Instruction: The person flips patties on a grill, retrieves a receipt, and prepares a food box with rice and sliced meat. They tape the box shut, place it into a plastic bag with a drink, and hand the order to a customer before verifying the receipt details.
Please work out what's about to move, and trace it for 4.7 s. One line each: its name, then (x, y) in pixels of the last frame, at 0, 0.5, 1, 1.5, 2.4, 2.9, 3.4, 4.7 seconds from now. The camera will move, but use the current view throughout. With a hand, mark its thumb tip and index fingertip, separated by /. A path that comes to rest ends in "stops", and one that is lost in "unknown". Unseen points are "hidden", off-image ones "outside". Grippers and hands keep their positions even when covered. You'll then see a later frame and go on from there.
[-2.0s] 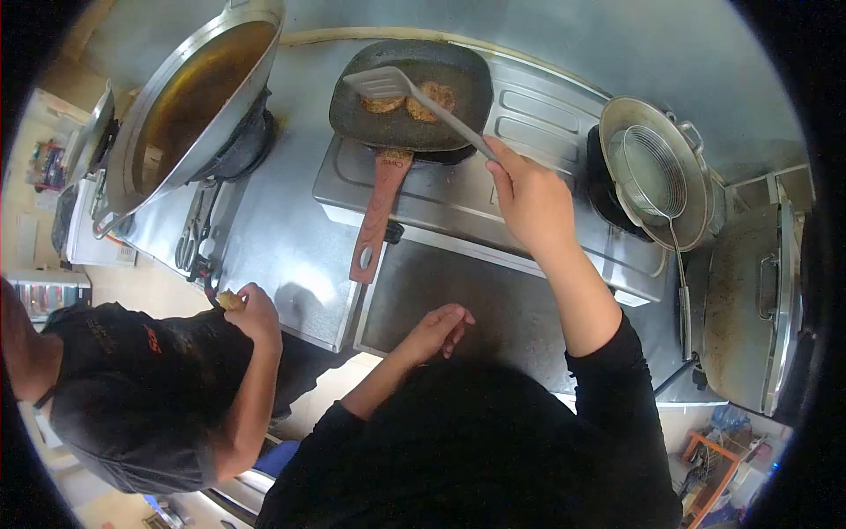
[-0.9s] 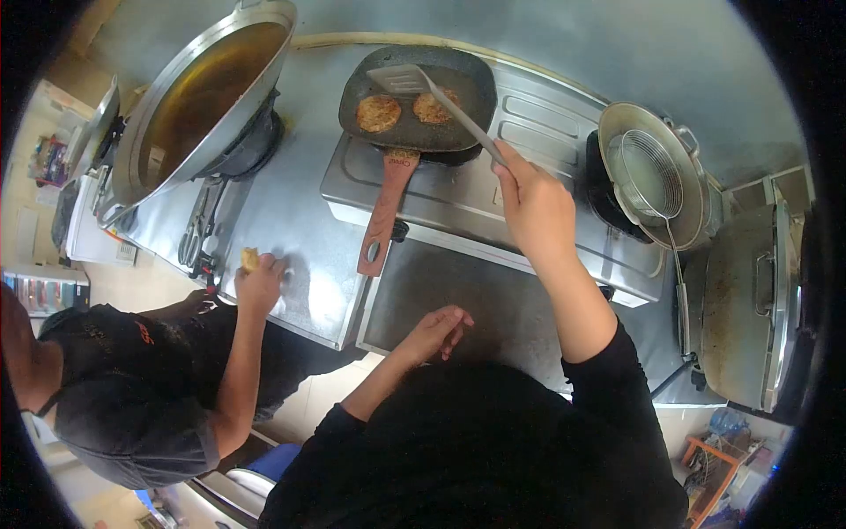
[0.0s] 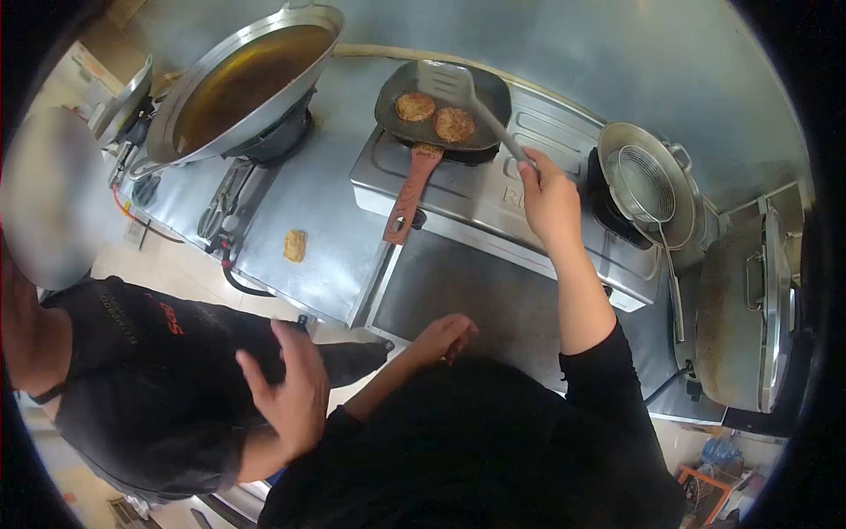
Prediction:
grey slotted spatula: (485, 115) (468, 135) hidden hidden hidden hidden hidden hidden
left hand: (466, 319)/(471, 334) (481, 341)/(483, 353) (559, 454)/(552, 458) (542, 464)/(540, 455) outside outside outside unknown
right hand: (525, 166)/(528, 154) (538, 179)/(529, 180) (576, 479)/(566, 486) outside outside unknown

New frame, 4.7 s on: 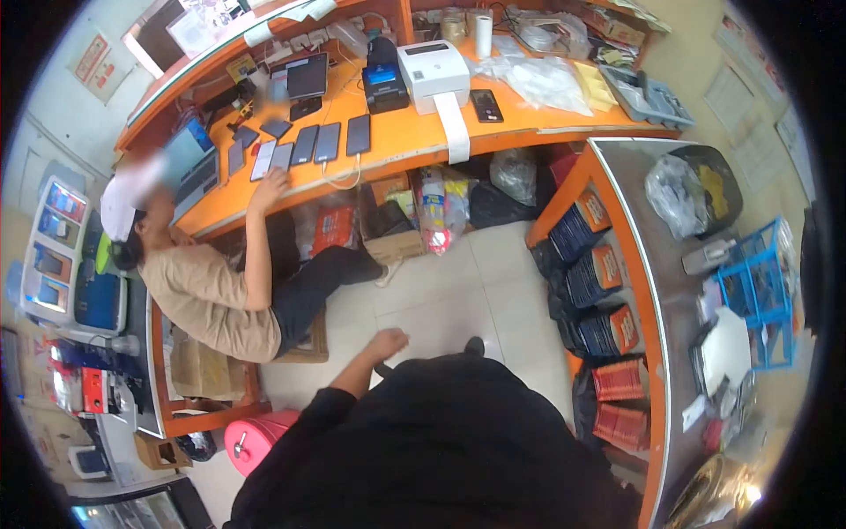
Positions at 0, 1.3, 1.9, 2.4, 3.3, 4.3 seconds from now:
left hand: (407, 335)/(404, 341) (453, 110)/(454, 105) (456, 116)/(461, 113) (480, 154)/(492, 152) (586, 446)/(582, 443) (605, 528)/(601, 522)
right hand: (550, 427)/(551, 429) (467, 120)/(466, 121) (471, 118)/(474, 111) (509, 196)/(516, 190) outside outside

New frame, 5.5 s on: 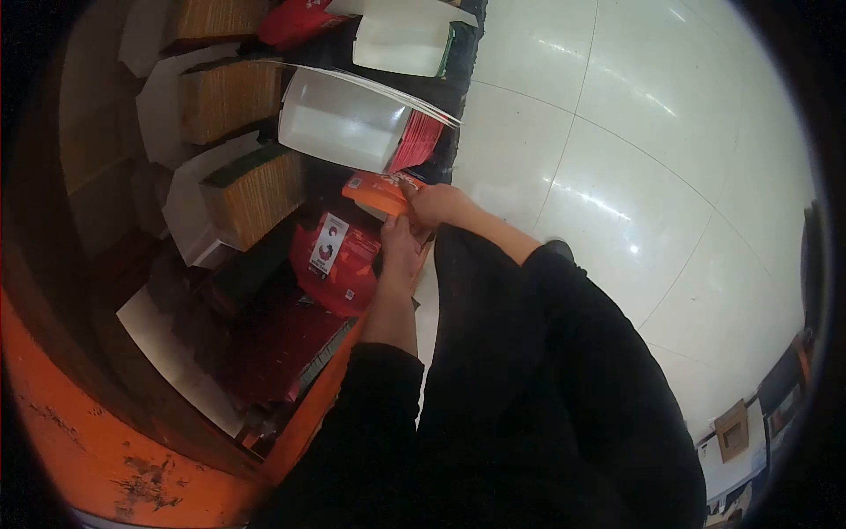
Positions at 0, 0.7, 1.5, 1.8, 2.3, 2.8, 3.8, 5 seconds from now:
small orange and navy food box: (383, 198) (363, 287) hidden hidden hidden hidden hidden hidden
left hand: (405, 210)/(411, 205) (401, 351)/(407, 346) unknown
right hand: (405, 212)/(407, 189) (392, 233)/(389, 198) unknown

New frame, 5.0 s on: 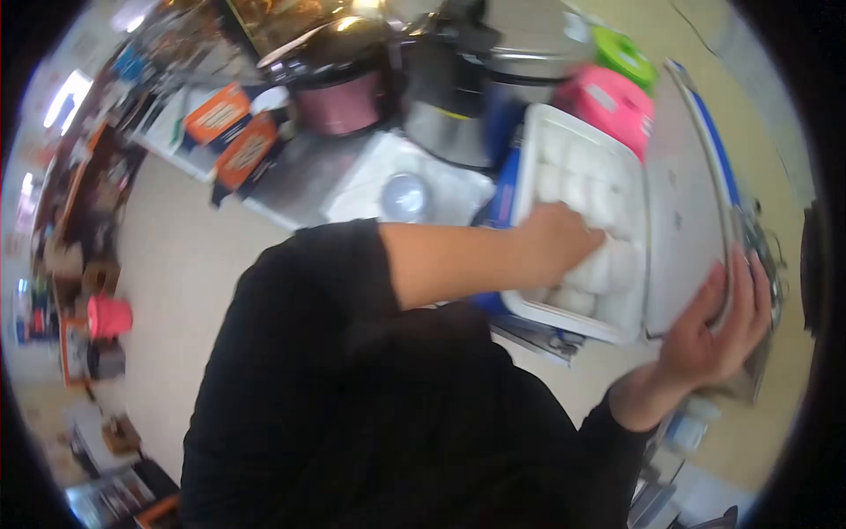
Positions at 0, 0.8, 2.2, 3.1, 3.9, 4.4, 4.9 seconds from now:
blue cooler lid: (694, 198) (607, 169) hidden (517, 185) stops
white wrapped rice portion: (591, 264) (377, 250) (128, 312) (195, 106) (229, 110) stops
white wrapped rice portion: (611, 262) (404, 184) (134, 244) (231, 124) (236, 139) stops
clear plastic bowl: (208, 109) (208, 109) (208, 109) (208, 109) (208, 109) (197, 106) (191, 105)
left hand: (555, 276)/(590, 237) (389, 218)/(401, 170) (116, 313)/(127, 301) (186, 112)/(198, 98) (178, 116)/(180, 109) (172, 120)/(174, 120) (172, 121)/(173, 120)
right hand: (726, 266)/(740, 248) (579, 269)/(574, 239) (118, 240)/(129, 237) (223, 127)/(234, 113) (112, 165)/(110, 158) (147, 137)/(152, 140) (183, 125)/(184, 119)

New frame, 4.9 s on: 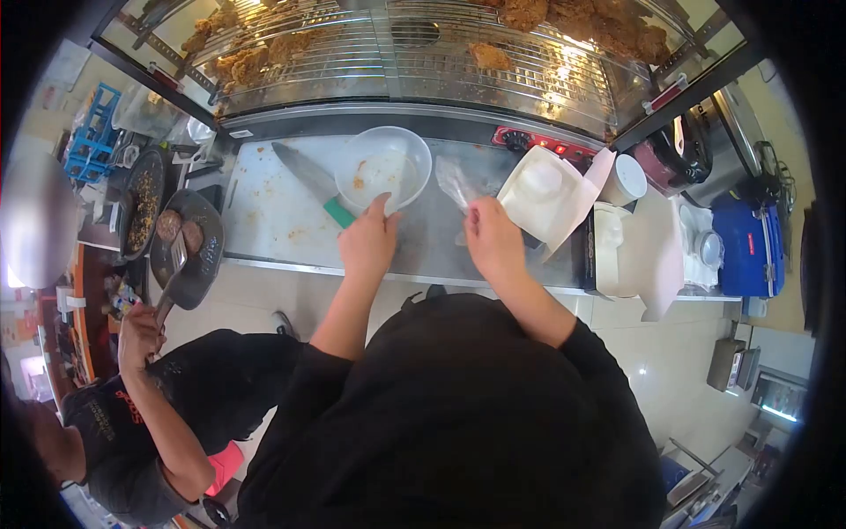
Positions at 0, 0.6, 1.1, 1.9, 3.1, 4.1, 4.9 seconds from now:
left hand: (396, 215)/(388, 211) (487, 270)/(484, 258) (479, 284)/(483, 268) (514, 348)/(500, 342) (459, 398)/(451, 389) (459, 396)/(450, 384) (452, 391)/(443, 377)
right hand: (472, 220)/(475, 209) (510, 220)/(498, 208) (519, 218)/(492, 187) (659, 272)/(599, 199) (712, 337)/(673, 279) (711, 320)/(669, 264) (717, 318)/(677, 257)

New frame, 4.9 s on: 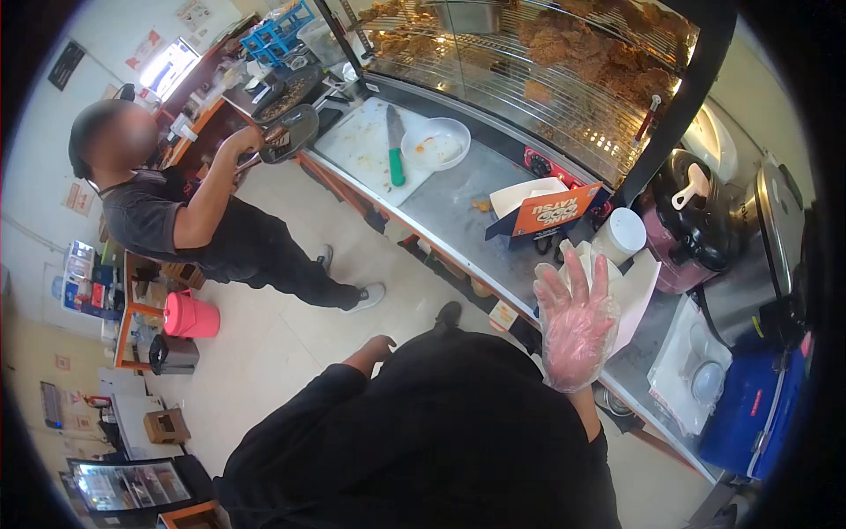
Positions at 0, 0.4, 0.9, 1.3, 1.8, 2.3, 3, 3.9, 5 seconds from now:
green-handled knife: (394, 145) (394, 145) (394, 145) (394, 145) (394, 145) (394, 145) (394, 145) (385, 140) (372, 140)
left hand: (392, 358)/(395, 344) (394, 358)/(394, 346) (394, 359)/(393, 347) (415, 350)/(416, 352) (440, 369)/(464, 381) (289, 421)/(314, 445) (292, 293)/(306, 293) (279, 183)/(286, 181) (377, 105)/(383, 103)
right hand: (619, 321)/(599, 252) (615, 324)/(595, 254) (609, 325)/(589, 255) (606, 321)/(587, 252) (605, 318)/(586, 249) (579, 297)/(561, 243) (393, 194)/(394, 180) (389, 166)/(404, 160) (376, 160)/(387, 163)

